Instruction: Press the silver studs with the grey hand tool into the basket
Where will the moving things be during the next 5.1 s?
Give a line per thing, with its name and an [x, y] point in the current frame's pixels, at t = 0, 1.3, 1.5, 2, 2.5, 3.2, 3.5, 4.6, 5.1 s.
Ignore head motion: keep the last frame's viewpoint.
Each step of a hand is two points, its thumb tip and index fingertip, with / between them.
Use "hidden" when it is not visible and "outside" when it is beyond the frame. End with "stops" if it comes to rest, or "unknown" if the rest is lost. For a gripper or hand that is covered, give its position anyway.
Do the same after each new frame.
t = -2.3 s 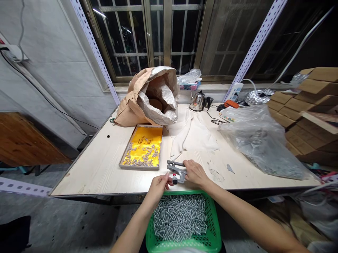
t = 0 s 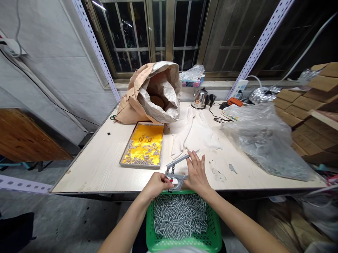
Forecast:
grey hand press pliers: [177, 174] [183, 174] [184, 173] [184, 174] [182, 168] [180, 172] [178, 172] [189, 173] [189, 175]
silver stud: [171, 185] [171, 193] hidden hidden hidden hidden hidden hidden hidden
silver stud: hidden hidden hidden hidden [163, 168] [173, 182] [171, 181] hidden hidden
left hand: [175, 187]/[171, 187] [170, 192]/[169, 196] [156, 166]/[157, 166] [144, 149]/[147, 148] [165, 164]/[164, 164] [178, 184]/[172, 182] [171, 172]/[173, 175] [163, 186]/[163, 178] [131, 160]/[133, 156]
right hand: [187, 173]/[185, 157] [189, 170]/[190, 155] [191, 171]/[192, 157] [190, 172]/[191, 159] [191, 169]/[189, 155] [189, 171]/[187, 157] [187, 169]/[187, 164] [193, 170]/[197, 160] [193, 173]/[196, 162]

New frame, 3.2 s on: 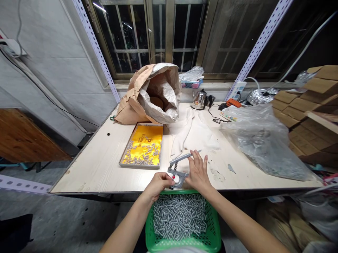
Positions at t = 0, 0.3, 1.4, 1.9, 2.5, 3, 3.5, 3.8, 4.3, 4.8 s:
grey hand press pliers: [179, 171] [177, 172] [189, 173] [189, 175] [178, 170] [176, 175] [176, 174] [174, 173] [177, 176] [184, 177]
silver stud: hidden hidden hidden hidden [170, 177] [171, 186] [172, 182] [169, 182] [167, 190] hidden
left hand: [177, 183]/[172, 182] [171, 171]/[172, 174] [163, 186]/[163, 178] [131, 160]/[133, 156] [172, 176]/[164, 166] [172, 186]/[168, 167] [165, 170]/[163, 166] [168, 176]/[170, 187] [166, 187]/[166, 192] [133, 159]/[132, 159]
right hand: [188, 171]/[186, 157] [187, 169]/[186, 164] [192, 170]/[196, 160] [192, 173]/[195, 162] [188, 170]/[185, 155] [187, 175]/[183, 159] [188, 174]/[185, 170] [184, 171]/[182, 168] [185, 172]/[184, 160] [189, 174]/[191, 164]

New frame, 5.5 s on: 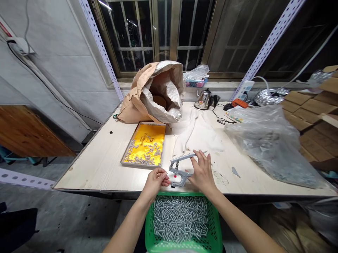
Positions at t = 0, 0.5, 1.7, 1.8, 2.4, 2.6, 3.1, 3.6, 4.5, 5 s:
grey hand press pliers: [181, 171] [179, 173] [179, 174] [179, 174] [179, 178] [179, 178] [178, 176] [178, 171] [185, 179] [184, 176]
silver stud: [167, 176] [167, 178] [172, 182] [172, 184] [173, 187] [173, 187] [172, 186] [174, 177] hidden hidden
left hand: [168, 172]/[166, 172] [169, 177]/[165, 177] [175, 180]/[165, 170] [174, 182]/[166, 170] [173, 189]/[171, 167] [174, 189]/[172, 167] [174, 186]/[167, 166] [164, 170]/[168, 176] [142, 161]/[144, 159] [138, 156]/[138, 155]
right hand: [189, 169]/[189, 158] [188, 172]/[187, 159] [188, 172]/[187, 158] [188, 173]/[187, 158] [190, 178]/[186, 160] [190, 178]/[186, 160] [186, 172]/[186, 163] [186, 170]/[186, 167] [191, 175]/[192, 164] [189, 173]/[191, 161]

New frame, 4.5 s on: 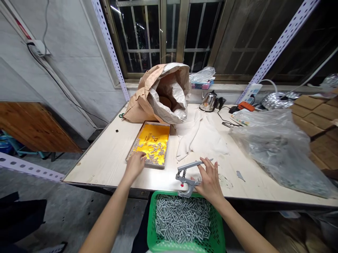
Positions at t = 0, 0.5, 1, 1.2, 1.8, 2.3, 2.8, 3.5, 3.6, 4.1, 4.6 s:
grey hand press pliers: [188, 179] [187, 177] [181, 171] [180, 172] [179, 175] [178, 171] [183, 176] [185, 176] [183, 173] [180, 171] [180, 175]
silver stud: hidden hidden [172, 177] [174, 181] [173, 183] [173, 179] [170, 190] hidden hidden hidden hidden
silver stud: hidden hidden hidden hidden hidden hidden hidden hidden [153, 157] [172, 177] [173, 184]
left hand: [146, 160]/[148, 158] [143, 155]/[143, 154] [175, 178]/[172, 178] [178, 182]/[174, 182] [176, 182]/[175, 181] [175, 175]/[174, 184] [170, 192]/[169, 198] [148, 153]/[147, 154] [155, 158]/[153, 154] [173, 175]/[165, 164] [175, 183]/[168, 164]
right hand: [194, 176]/[196, 165] [192, 174]/[195, 162] [189, 172]/[190, 157] [189, 174]/[189, 158] [189, 173]/[188, 165] [186, 171]/[186, 165] [194, 176]/[192, 160] [194, 175]/[194, 161] [192, 173]/[193, 159] [189, 172]/[190, 156] [190, 176]/[189, 159]

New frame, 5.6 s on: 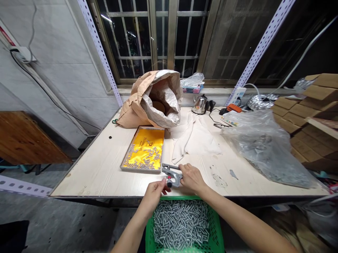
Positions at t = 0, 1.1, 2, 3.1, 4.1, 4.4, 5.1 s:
grey hand press pliers: [173, 175] [183, 183] [176, 177] [176, 177] [181, 180] [181, 178] [181, 171]
left hand: [167, 178]/[170, 189] [135, 161]/[138, 159] [175, 188]/[170, 190] [168, 176]/[172, 188] [140, 163]/[140, 165] [137, 161]/[138, 161] [140, 161]/[141, 158]
right hand: [182, 175]/[182, 172] [193, 180]/[192, 165] [188, 179]/[184, 160] [187, 179]/[186, 178] [188, 177]/[188, 164] [188, 176]/[188, 163] [187, 171]/[190, 157]

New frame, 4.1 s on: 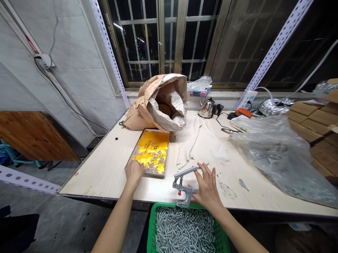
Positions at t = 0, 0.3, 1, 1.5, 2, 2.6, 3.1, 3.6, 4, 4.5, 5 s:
grey hand press pliers: [185, 187] [185, 185] [186, 177] [190, 173] [189, 175] [185, 178] [184, 181] [184, 181] [182, 184] [182, 183] [181, 186]
silver stud: hidden hidden hidden hidden [176, 179] [175, 182] [177, 189] [177, 189] [175, 193] [176, 193] [177, 197]
left hand: [144, 166]/[143, 168] [141, 164]/[141, 164] [143, 163]/[145, 161] [172, 175]/[173, 174] [176, 180]/[176, 176] [177, 182]/[175, 181] [178, 187]/[168, 167] [177, 187]/[167, 164] [178, 194]/[172, 167] [179, 195]/[170, 169] [171, 178]/[170, 175]
right hand: [193, 183]/[193, 170] [193, 182]/[193, 169] [192, 177]/[195, 163] [195, 173]/[200, 161] [197, 176]/[200, 163] [194, 178]/[194, 165] [193, 180]/[192, 167] [195, 185]/[193, 166] [194, 185]/[191, 168] [193, 184]/[192, 171] [192, 183]/[192, 181]

